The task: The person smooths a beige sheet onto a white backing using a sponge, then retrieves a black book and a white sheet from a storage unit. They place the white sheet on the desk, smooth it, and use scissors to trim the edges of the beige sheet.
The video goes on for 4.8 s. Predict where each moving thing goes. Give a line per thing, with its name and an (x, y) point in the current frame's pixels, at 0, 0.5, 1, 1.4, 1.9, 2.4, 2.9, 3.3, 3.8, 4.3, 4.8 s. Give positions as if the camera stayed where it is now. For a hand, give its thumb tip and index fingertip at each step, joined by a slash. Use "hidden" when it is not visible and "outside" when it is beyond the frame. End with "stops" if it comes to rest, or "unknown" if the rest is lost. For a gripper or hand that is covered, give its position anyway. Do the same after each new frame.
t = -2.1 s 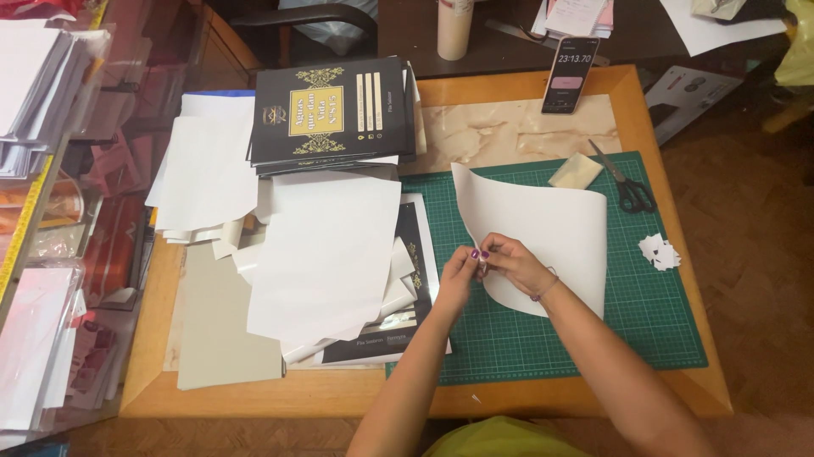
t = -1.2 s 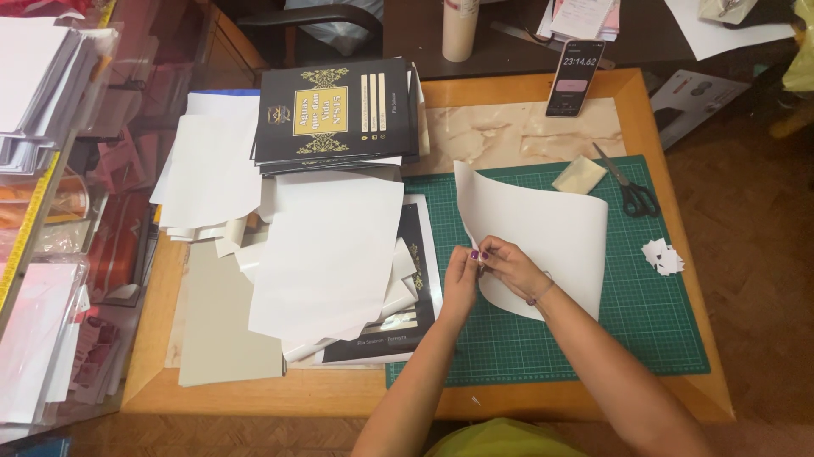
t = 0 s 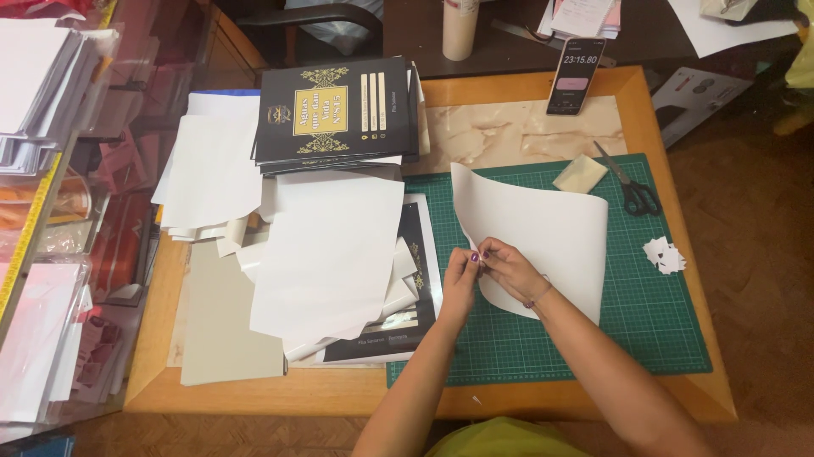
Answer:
white adhesive sheet with black printed front: (530, 246) (531, 247) (530, 247) (530, 247) (474, 258) (467, 267) (463, 269) (467, 271) (461, 282) (482, 278) (472, 256)
glossy white backing paper: (542, 244) (542, 244) (541, 244) (541, 244) (546, 238) (552, 250) (552, 251) (554, 252) (549, 253) (549, 239) (574, 239)
left hand: (474, 253)/(482, 267) (475, 253)/(482, 267) (474, 258)/(477, 270) (475, 261)/(476, 274) (453, 268)/(451, 268) (450, 283)/(448, 250) (447, 277)/(446, 248) (451, 280)/(448, 249) (454, 254)/(453, 250) (452, 268)/(455, 242) (411, 265)/(415, 239)
right hand: (477, 252)/(478, 256) (476, 252)/(477, 257) (475, 257)/(472, 262) (474, 262)/(469, 268) (516, 250)/(514, 250) (503, 263)/(493, 254) (482, 262)/(472, 268) (478, 263)/(481, 241) (485, 268)/(478, 254) (495, 248)/(501, 238) (623, 223)/(638, 223)

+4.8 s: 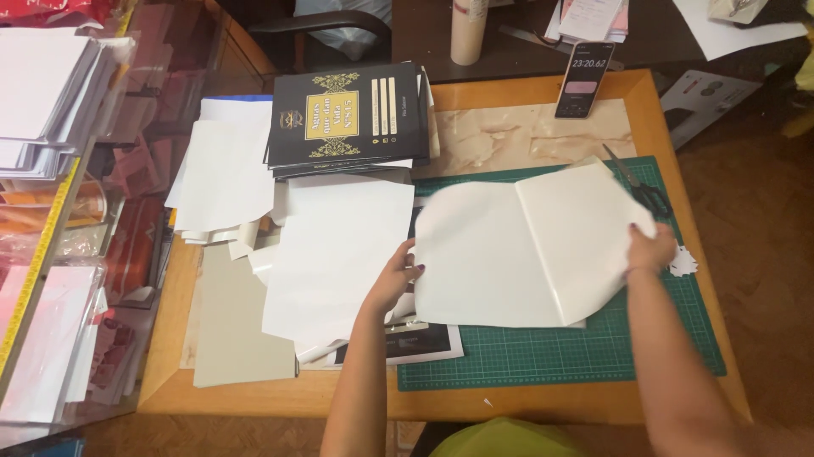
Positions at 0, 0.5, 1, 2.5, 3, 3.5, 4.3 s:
white adhesive sheet with black printed front: (481, 258) (472, 267) (469, 271) (387, 227) (329, 183) (221, 244) (88, 275)
glossy white backing paper: (582, 241) (548, 247) (566, 251) (604, 221) (472, 237) (413, 248) (374, 261)
left hand: (420, 267)/(424, 241) (426, 268)/(424, 238) (415, 268)/(412, 231) (316, 245)/(316, 199) (279, 184)/(265, 117) (151, 256)/(125, 196) outside
right hand: (632, 225)/(647, 225) (541, 254)/(570, 239) (529, 263)/(554, 240) (646, 223)/(649, 222) (494, 237)/(504, 218) (414, 246)/(426, 222) (205, 246)/(197, 240)

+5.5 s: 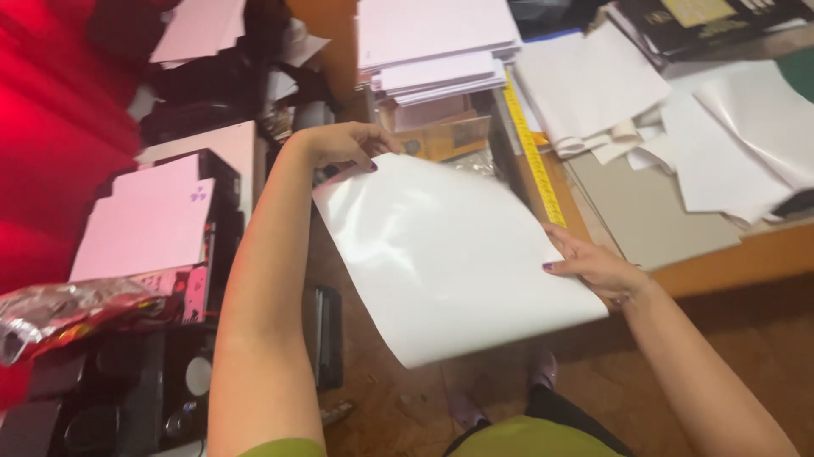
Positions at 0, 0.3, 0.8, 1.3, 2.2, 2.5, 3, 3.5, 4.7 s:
white adhesive sheet with black printed front: (452, 260) (479, 250) (487, 237) (479, 247) (489, 231) (483, 235) (483, 233) (424, 238) (424, 238)
beige cardboard sheet: (642, 213) (642, 213) (642, 213) (642, 213) (642, 213) (642, 213) (642, 213) (642, 213) (624, 221)
left hand: (376, 170)/(398, 149) (420, 151)/(427, 136) (427, 139)/(423, 114) (417, 152)/(396, 118) (405, 150)/(401, 141) (404, 149)/(403, 142) (415, 138)/(418, 128) (622, 140)/(605, 102) (599, 212)/(588, 213)
right hand: (543, 267)/(531, 227) (550, 257)/(556, 196) (545, 239)/(541, 194) (542, 246)/(537, 198) (568, 191)/(554, 187) (555, 205)/(550, 190) (564, 190)/(561, 184) (596, 191)/(595, 179) (642, 202)/(648, 189)

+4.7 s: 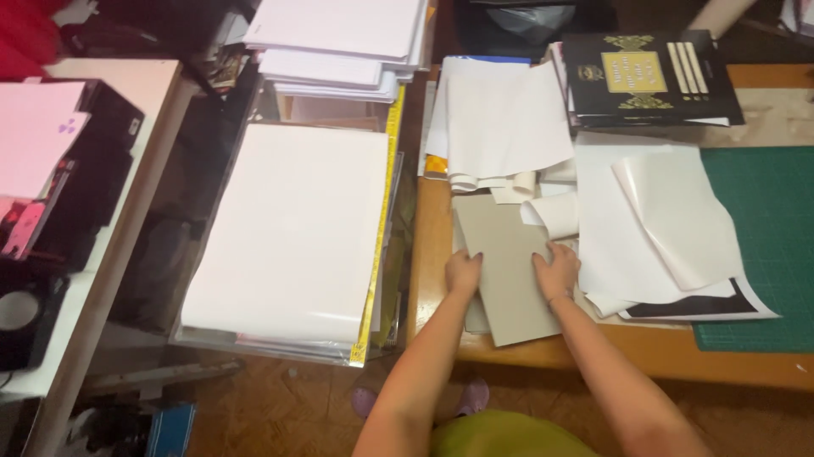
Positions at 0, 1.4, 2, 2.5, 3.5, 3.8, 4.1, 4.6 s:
beige cardboard sheet: (509, 269) (341, 234) (313, 268) (326, 246) (320, 235) (317, 234) stops
left hand: (480, 254)/(474, 251) (282, 154)/(289, 160) (258, 174)/(263, 187) (264, 161)/(266, 173) (263, 157)/(262, 170) (260, 157)/(266, 167) stops
right hand: (534, 254)/(547, 243) (390, 186)/(393, 181) (358, 193)/(360, 203) (386, 180)/(389, 193) (373, 175)/(380, 194) (365, 172)/(373, 197) stops

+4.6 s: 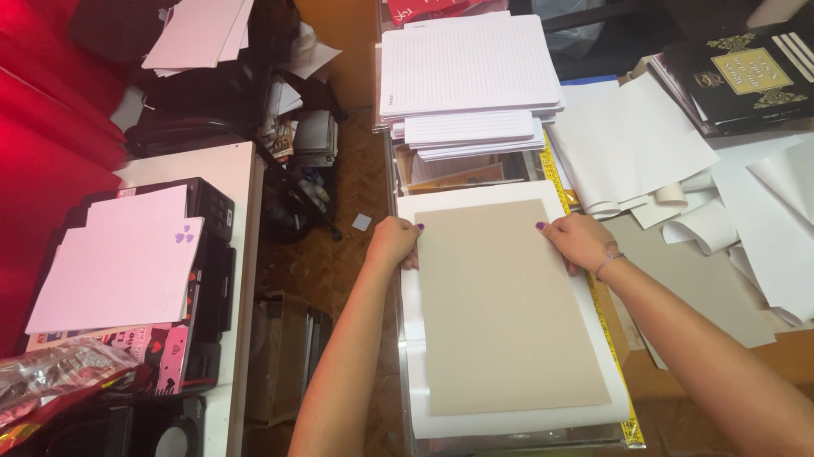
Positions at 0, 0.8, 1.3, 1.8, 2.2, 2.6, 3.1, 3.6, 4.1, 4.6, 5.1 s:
white adhesive sheet with black printed front: (412, 311) (412, 311) (412, 311) (412, 311) (412, 311) (412, 311) (412, 311) (412, 311) (412, 311) (597, 312) (609, 314)
beige cardboard sheet: (504, 305) (505, 305) (504, 301) (504, 299) (501, 299) (502, 296) (501, 294) (502, 296) (503, 298) (512, 298) (522, 300)
left hand: (424, 237)/(426, 243) (428, 239)/(427, 243) (419, 232)/(416, 247) (418, 230)/(417, 246) (417, 229)/(414, 246) (414, 231)/(414, 242) (416, 235)/(413, 237) (413, 225)/(410, 227) (487, 245)/(475, 217) (498, 248)/(486, 215) (507, 250)/(492, 220)
right hand: (543, 228)/(551, 252) (543, 228)/(556, 248) (542, 226)/(557, 245) (541, 223)/(557, 246) (541, 222)/(559, 244) (543, 221)/(561, 242) (541, 218)/(558, 239) (541, 228)/(556, 238) (531, 227)/(557, 232) (552, 218)/(564, 197) (559, 214)/(571, 217)

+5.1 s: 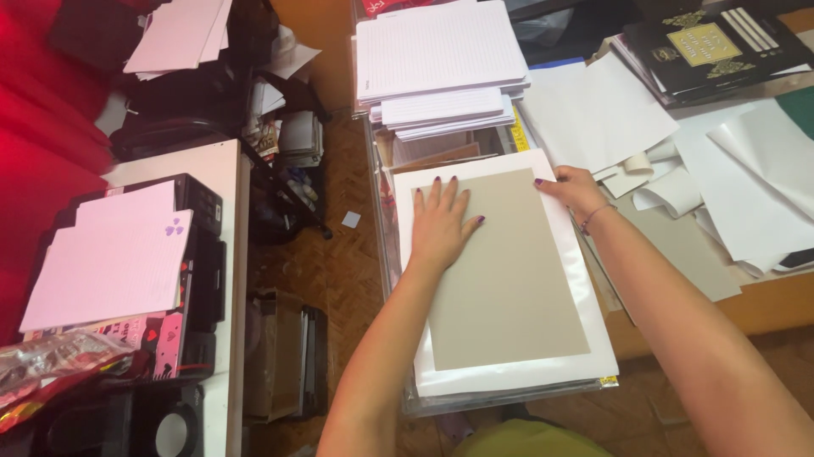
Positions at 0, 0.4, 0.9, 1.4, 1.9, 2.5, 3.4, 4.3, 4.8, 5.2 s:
white adhesive sheet with black printed front: (579, 267) (581, 262) (587, 263) (565, 251) (761, 214) outside outside outside stops
beige cardboard sheet: (501, 267) (500, 254) (495, 251) (476, 245) (636, 207) (738, 216) hidden hidden hidden hidden
left hand: (482, 216)/(468, 191) (467, 219)/(454, 194) (423, 210)/(372, 180) (404, 215)/(379, 194) (567, 172)/(535, 140) (682, 181)/(637, 163) outside (810, 207)/(783, 211) outside/(797, 209) outside/(801, 212)
right hand: (532, 184)/(543, 187) (529, 191)/(535, 172) (536, 188)/(539, 155) (527, 231)/(516, 194) (713, 223)/(705, 181) (803, 217)/(793, 192) outside outside outside outside

